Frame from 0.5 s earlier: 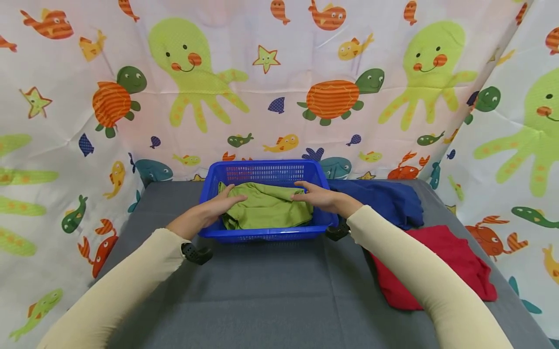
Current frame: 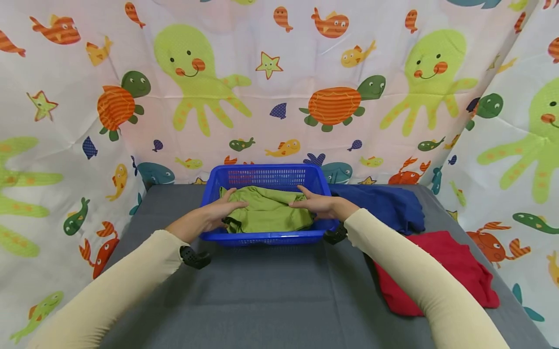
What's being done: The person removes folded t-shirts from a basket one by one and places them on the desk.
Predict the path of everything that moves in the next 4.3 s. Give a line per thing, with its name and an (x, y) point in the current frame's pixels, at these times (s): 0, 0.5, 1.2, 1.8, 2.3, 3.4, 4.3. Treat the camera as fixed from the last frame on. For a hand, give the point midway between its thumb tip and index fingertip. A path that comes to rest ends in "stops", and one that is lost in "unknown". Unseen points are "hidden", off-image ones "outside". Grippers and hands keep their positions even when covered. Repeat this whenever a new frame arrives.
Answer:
right hand: (297, 194) (296, 198) (295, 198) (291, 201) (298, 202) (303, 196) (296, 208)

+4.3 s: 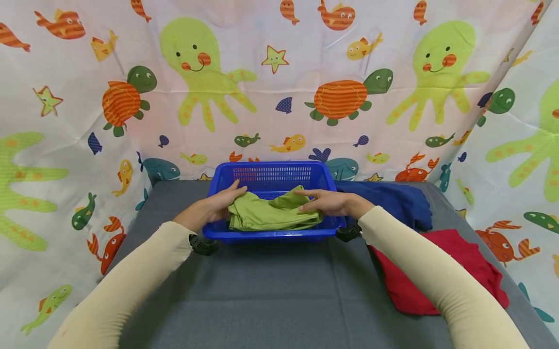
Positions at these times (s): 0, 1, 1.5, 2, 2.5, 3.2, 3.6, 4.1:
folded green t-shirt: (274, 211) (277, 206) (276, 197) (278, 185) (285, 181) (311, 197) (327, 211) (343, 230)
left hand: (245, 183) (255, 198) (251, 184) (249, 170) (255, 165) (276, 182) (291, 194) (304, 211)
right hand: (298, 201) (303, 189) (309, 179) (313, 168) (323, 162) (352, 175) (368, 187) (383, 203)

